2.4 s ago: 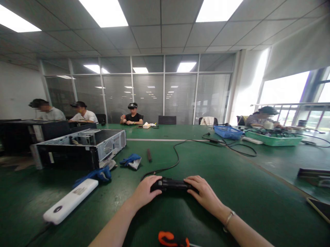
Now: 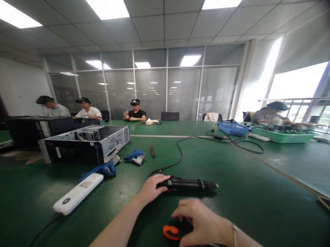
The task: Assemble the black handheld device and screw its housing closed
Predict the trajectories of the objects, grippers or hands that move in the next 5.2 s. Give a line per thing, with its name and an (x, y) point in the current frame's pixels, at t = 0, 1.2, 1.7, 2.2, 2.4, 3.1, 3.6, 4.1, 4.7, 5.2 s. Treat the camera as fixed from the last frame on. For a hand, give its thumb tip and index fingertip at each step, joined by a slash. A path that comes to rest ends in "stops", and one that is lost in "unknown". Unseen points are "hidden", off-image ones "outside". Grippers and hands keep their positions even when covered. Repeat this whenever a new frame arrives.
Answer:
orange and black screwdriver: (178, 234) (179, 178) (176, 178) (176, 177) (177, 178) (177, 176) (177, 178) stops
right hand: outside/(173, 221) (179, 183)/(178, 172) (179, 183)/(175, 170) (179, 185)/(177, 170) (178, 183)/(176, 171) (180, 184)/(177, 170) (178, 185)/(176, 171) (178, 185)/(176, 172) (180, 184)/(177, 172) (180, 184)/(178, 171)

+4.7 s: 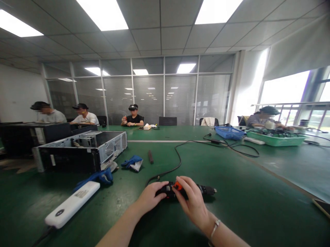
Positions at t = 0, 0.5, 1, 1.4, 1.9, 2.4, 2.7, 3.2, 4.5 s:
orange and black screwdriver: (177, 186) (178, 184) (177, 183) (180, 179) (186, 172) (176, 166) (179, 168) (181, 168) (176, 173)
left hand: (166, 196)/(170, 182) (165, 196)/(169, 182) (166, 203)/(169, 183) (166, 202)/(169, 185) (169, 205)/(172, 188) stops
right hand: (178, 190)/(176, 178) (179, 190)/(177, 176) (179, 189)/(178, 175) (180, 185)/(181, 169) (184, 176)/(191, 160) (176, 170)/(174, 154) (178, 172)/(178, 156) (181, 172)/(183, 155) (175, 177)/(175, 161)

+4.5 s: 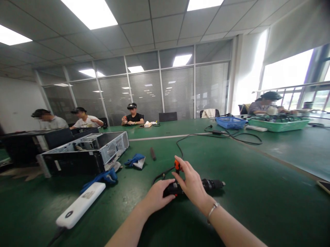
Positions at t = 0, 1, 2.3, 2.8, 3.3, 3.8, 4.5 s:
orange and black screwdriver: (177, 168) (178, 167) (178, 165) (178, 164) (177, 166) (179, 166) (172, 178)
left hand: (174, 199)/(176, 182) (174, 198)/(176, 181) (173, 195)/(175, 180) (173, 195)/(175, 180) (173, 196)/(175, 181) (174, 197)/(172, 181) (177, 199)/(175, 188)
right hand: (177, 172)/(175, 157) (179, 171)/(177, 155) (179, 170)/(176, 156) (180, 170)/(177, 155) (178, 172)/(176, 156) (178, 171)/(177, 156) (174, 184)/(174, 171)

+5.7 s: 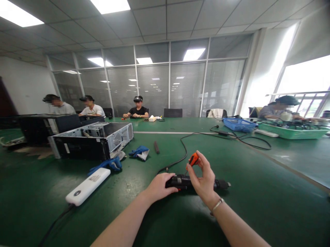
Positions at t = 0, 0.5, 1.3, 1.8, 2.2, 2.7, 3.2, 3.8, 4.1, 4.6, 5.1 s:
orange and black screwdriver: (192, 162) (182, 169) (185, 170) (188, 165) (188, 165) (189, 164) (178, 168) (169, 165) (168, 166) (169, 165) (168, 169)
left hand: (179, 193)/(178, 177) (178, 189)/(178, 177) (177, 188)/(178, 175) (178, 193)/(177, 176) (176, 194)/(177, 175) (177, 187)/(177, 175) (177, 186)/(175, 184) (177, 184)/(176, 183) (172, 183)/(174, 184) stops
right hand: (189, 166)/(198, 152) (185, 176)/(183, 162) (184, 172)/(184, 163) (188, 170)/(189, 154) (188, 169)/(189, 154) (188, 168)/(193, 156) (180, 172)/(179, 160) (171, 170)/(167, 154) (171, 173)/(166, 156) (173, 170)/(168, 155) (171, 173)/(168, 156)

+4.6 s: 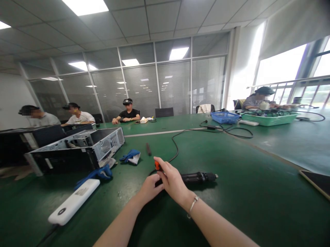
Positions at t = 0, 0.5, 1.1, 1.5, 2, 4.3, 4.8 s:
orange and black screwdriver: (158, 167) (156, 172) (158, 169) (159, 168) (171, 211) (183, 221) (183, 221)
black corded electric driver: (185, 178) (182, 180) (180, 180) (180, 180) (177, 180) (230, 162) (230, 162)
left hand: (164, 185)/(164, 186) (163, 185)/(166, 184) (164, 185)/(165, 185) (165, 185)/(165, 185) (167, 188)/(167, 176) (164, 187)/(167, 181) (164, 187)/(167, 182)
right hand: (161, 172)/(154, 158) (158, 176)/(153, 159) (161, 173)/(154, 159) (161, 173)/(157, 158) (169, 217)/(157, 207) unknown

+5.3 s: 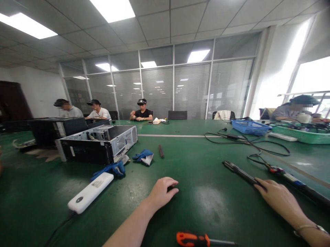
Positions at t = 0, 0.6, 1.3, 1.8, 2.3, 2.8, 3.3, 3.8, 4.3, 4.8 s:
black corded electric driver: (300, 187) (300, 187) (300, 187) (308, 191) (286, 186) (222, 178) (200, 191) (202, 191) (201, 192) (198, 194)
black plastic housing cover: hidden (199, 187) (201, 199) (201, 204) (201, 207) (202, 207) (204, 209) (203, 208) (201, 201) (194, 185)
left hand: (178, 190)/(180, 185) (183, 202)/(182, 178) (184, 210)/(184, 194) (186, 218)/(184, 198) (187, 221)/(184, 200) (187, 221)/(184, 199) (188, 221)/(187, 200) (189, 223)/(187, 203) (186, 209)/(188, 191) (179, 192)/(179, 178)

